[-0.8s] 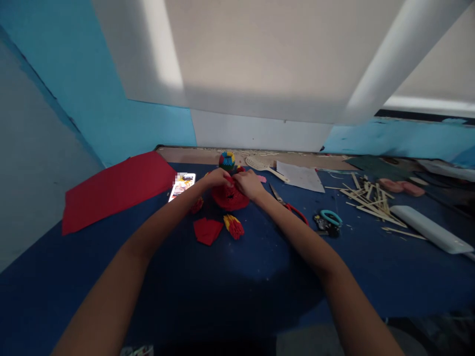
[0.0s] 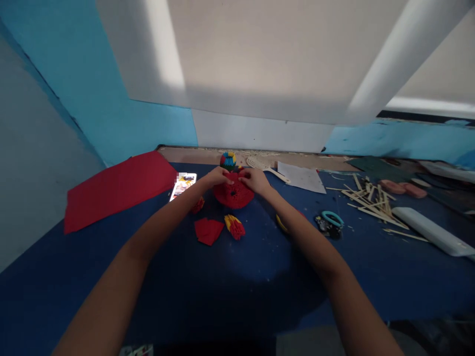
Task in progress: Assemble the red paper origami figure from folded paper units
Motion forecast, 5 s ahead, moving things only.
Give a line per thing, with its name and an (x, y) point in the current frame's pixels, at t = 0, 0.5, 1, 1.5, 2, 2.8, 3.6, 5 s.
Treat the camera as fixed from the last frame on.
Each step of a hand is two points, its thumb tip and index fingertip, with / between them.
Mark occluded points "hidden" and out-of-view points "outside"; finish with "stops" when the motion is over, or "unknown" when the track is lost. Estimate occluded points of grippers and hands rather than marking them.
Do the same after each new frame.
red modular origami ring: (234, 192) (231, 194) (232, 187) (234, 187) (234, 187) (231, 186) (234, 175) (229, 184)
left hand: (234, 185)/(231, 183) (235, 186)/(232, 185) (229, 180)/(234, 165) (231, 184)/(230, 168) (231, 180)/(235, 160) (225, 193)/(227, 191) (224, 171)/(217, 163) (225, 184)/(216, 168)
right hand: (240, 179)/(239, 178) (239, 180)/(234, 181) (239, 179)/(236, 174) (239, 179)/(236, 175) (239, 179)/(237, 174) (239, 179)/(236, 174) (244, 168)/(242, 162) unknown

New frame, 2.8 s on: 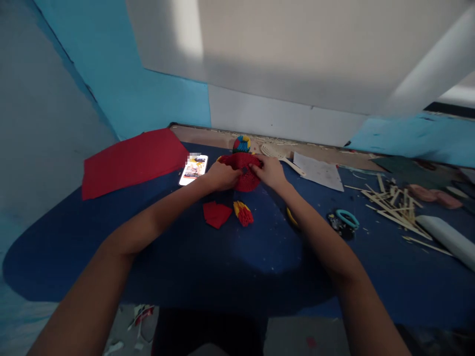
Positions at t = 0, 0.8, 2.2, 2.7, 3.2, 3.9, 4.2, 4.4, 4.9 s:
red modular origami ring: (243, 171) (248, 160) (241, 169) (236, 164) (243, 169) (245, 173) (247, 182) stops
left hand: (236, 178)/(237, 176) (238, 155)/(230, 146) (237, 169)/(229, 151) unknown
right hand: (252, 165)/(249, 159) (259, 153)/(258, 147) unknown

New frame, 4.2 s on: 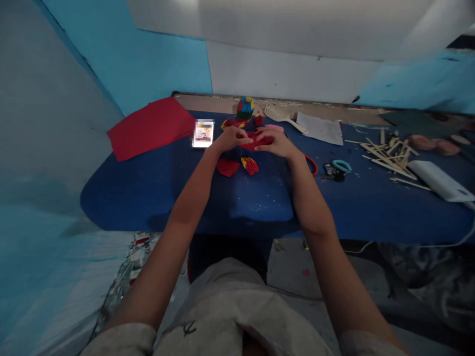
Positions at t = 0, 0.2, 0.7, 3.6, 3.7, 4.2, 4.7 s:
red modular origami ring: (252, 139) (251, 141) (251, 140) (254, 127) (255, 128) (258, 131) (253, 135)
left hand: (251, 140)/(246, 144) (249, 153)/(248, 153) (250, 155)/(252, 156) unknown
right hand: (253, 151)/(254, 142) (253, 157)/(253, 153) (251, 155)/(252, 155) (262, 127)/(260, 123) (263, 128)/(261, 124) (258, 125)/(257, 126) (256, 129)/(258, 137)

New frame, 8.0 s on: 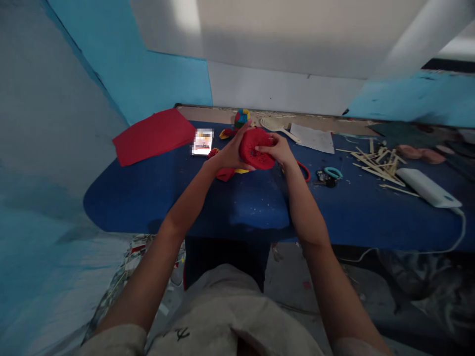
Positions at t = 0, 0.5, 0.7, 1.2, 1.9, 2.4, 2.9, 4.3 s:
left hand: (252, 164)/(252, 122) (256, 172)/(256, 125) (256, 170)/(257, 128) (257, 169)/(259, 127) (250, 165)/(249, 132) (236, 126)/(254, 135) (240, 133)/(253, 134) (242, 135)/(254, 136)
right hand: (254, 149)/(259, 139) (252, 150)/(260, 140) (250, 151)/(260, 138) (250, 157)/(263, 126) (267, 130)/(265, 131) (259, 134)/(258, 132) (257, 135)/(257, 135) (258, 136)/(258, 137)

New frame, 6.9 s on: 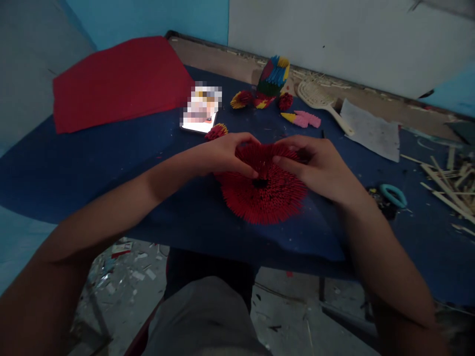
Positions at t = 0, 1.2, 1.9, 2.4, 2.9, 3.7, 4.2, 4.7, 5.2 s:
red modular origami ring: (262, 183) (257, 161) (254, 167) stops
left hand: (255, 174)/(262, 154) (258, 102)/(266, 149) (257, 164)/(272, 120) (258, 164)/(270, 137) (259, 163)/(270, 135) (260, 162)/(270, 133) (251, 160)/(264, 131) stops
right hand: (271, 159)/(267, 153) (278, 148)/(275, 140) (267, 151)/(266, 146) (267, 152)/(267, 146) (264, 154)/(266, 150) (263, 153)/(265, 149) (264, 153)/(264, 146) (261, 144)/(259, 139) (260, 144)/(258, 139)

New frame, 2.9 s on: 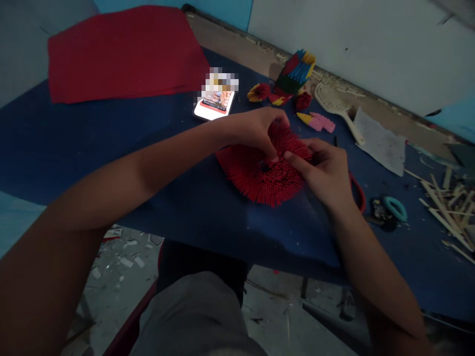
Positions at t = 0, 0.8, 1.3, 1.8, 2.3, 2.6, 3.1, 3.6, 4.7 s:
left hand: (274, 162)/(288, 134) (274, 161)/(288, 132) (265, 157)/(281, 129) (270, 160)/(282, 132) (267, 161)/(281, 129) (268, 159)/(281, 125) (263, 164)/(285, 124) (262, 160)/(282, 127) (262, 158)/(281, 120)
right hand: (282, 153)/(284, 150) (280, 152)/(282, 148) (281, 152)/(281, 145) (279, 142)/(277, 136) (279, 142)/(276, 136) (277, 144)/(276, 138) (278, 144)/(276, 138) (275, 145)/(276, 138) (273, 143)/(274, 138)

